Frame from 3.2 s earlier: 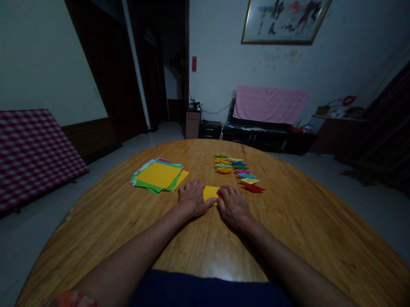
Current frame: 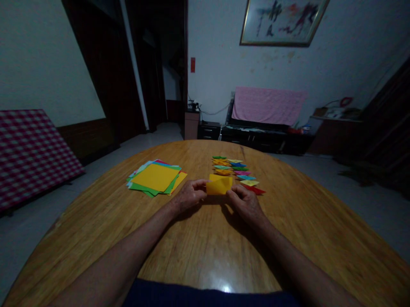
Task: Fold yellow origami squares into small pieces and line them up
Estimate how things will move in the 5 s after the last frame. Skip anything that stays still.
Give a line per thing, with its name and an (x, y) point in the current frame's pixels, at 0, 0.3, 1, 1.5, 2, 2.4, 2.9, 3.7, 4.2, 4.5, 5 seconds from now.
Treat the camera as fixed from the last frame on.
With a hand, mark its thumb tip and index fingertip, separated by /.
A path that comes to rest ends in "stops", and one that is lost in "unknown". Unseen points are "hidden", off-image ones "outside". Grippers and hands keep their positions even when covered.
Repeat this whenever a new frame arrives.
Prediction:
folded yellow origami paper: (219, 185) (222, 183) (220, 189) (218, 192) (219, 193) (218, 200) (217, 203) (216, 203) stops
left hand: (208, 196)/(216, 183) (210, 190)/(213, 183) (216, 190)/(214, 178) (216, 188)/(212, 192) (215, 189)/(212, 191) (211, 195)/(209, 199) (209, 197)/(209, 198) (206, 197)/(206, 198) (207, 198)/(212, 198) stops
right hand: (229, 191)/(225, 195) (229, 192)/(226, 195) (228, 188)/(227, 190) (227, 189)/(226, 190) (228, 188)/(228, 182) (226, 192)/(226, 196) (226, 197)/(224, 199) (226, 197)/(223, 198) (226, 197)/(223, 198) (226, 198)/(223, 196) (220, 200)/(220, 205)

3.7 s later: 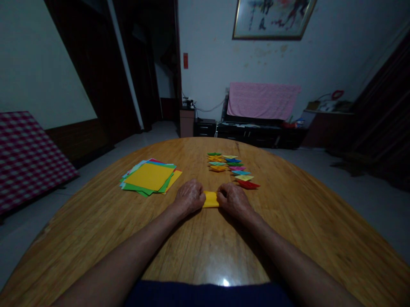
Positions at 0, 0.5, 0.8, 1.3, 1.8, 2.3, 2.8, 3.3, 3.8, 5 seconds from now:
left hand: (201, 193)/(201, 195) (202, 194)/(208, 194) (202, 195)/(209, 194) (202, 195)/(210, 194) (204, 195)/(209, 194) (203, 197)/(208, 196) (205, 202)/(208, 198) (205, 202)/(207, 199) unknown
right hand: (221, 193)/(218, 194) (221, 193)/(218, 193) (221, 194)/(218, 192) (215, 196)/(215, 201) (213, 197)/(207, 200) stops

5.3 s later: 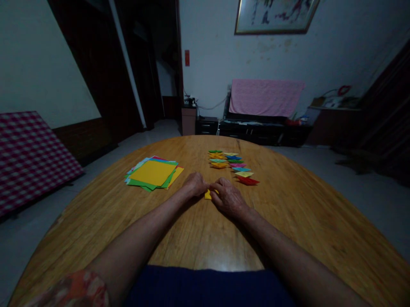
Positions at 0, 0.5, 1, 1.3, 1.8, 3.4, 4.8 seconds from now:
folded yellow origami paper: (209, 194) (209, 188) (210, 188) (210, 188) (210, 188) (210, 187) (220, 189)
right hand: (213, 192)/(209, 190) (213, 187)/(209, 185) (213, 187)/(209, 185) (214, 187)/(209, 185) (212, 188)/(209, 185) (207, 191)/(209, 182) (227, 185)/(219, 185)

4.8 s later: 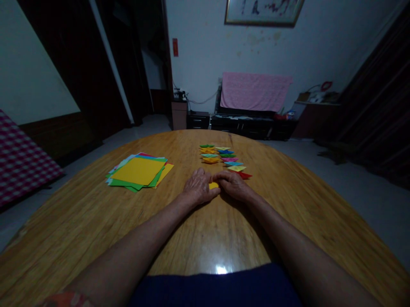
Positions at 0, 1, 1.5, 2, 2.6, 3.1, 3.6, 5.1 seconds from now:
folded yellow origami paper: (213, 185) (204, 185) (206, 187) (205, 187) (207, 173) (208, 174) (204, 184) (196, 187)
left hand: (218, 189)/(211, 183) (195, 182)/(202, 176) (193, 182)/(198, 183) (197, 180)/(197, 182) (202, 167)/(202, 172) (199, 168)/(199, 175) (190, 181)/(199, 174) (186, 184)/(187, 183)
right hand: (220, 180)/(211, 181) (209, 185)/(210, 181) (212, 180)/(210, 181) (212, 180)/(210, 180) (217, 167)/(213, 163) (217, 167)/(214, 165) (215, 177)/(212, 165) (209, 189)/(202, 182)

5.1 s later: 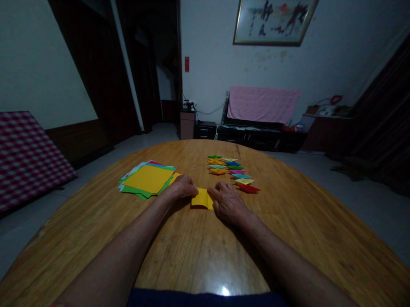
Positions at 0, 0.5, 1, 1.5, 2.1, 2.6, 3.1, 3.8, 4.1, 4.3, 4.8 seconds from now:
left hand: (193, 194)/(194, 194) (196, 192)/(195, 191) (200, 191)/(201, 191) (200, 192)/(201, 193) (202, 195)/(205, 197) stops

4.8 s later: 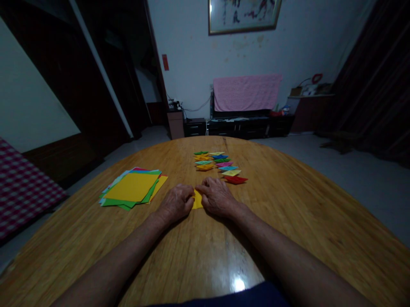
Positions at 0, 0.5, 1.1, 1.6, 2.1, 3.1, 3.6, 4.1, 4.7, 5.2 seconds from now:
left hand: (190, 197)/(194, 198) (191, 198)/(194, 198) (188, 199)/(195, 198) (190, 197)/(193, 198) (191, 199)/(194, 201) (190, 200)/(193, 205) (190, 200)/(193, 204) (190, 201)/(193, 205) (191, 202)/(192, 209) (190, 204)/(191, 209)

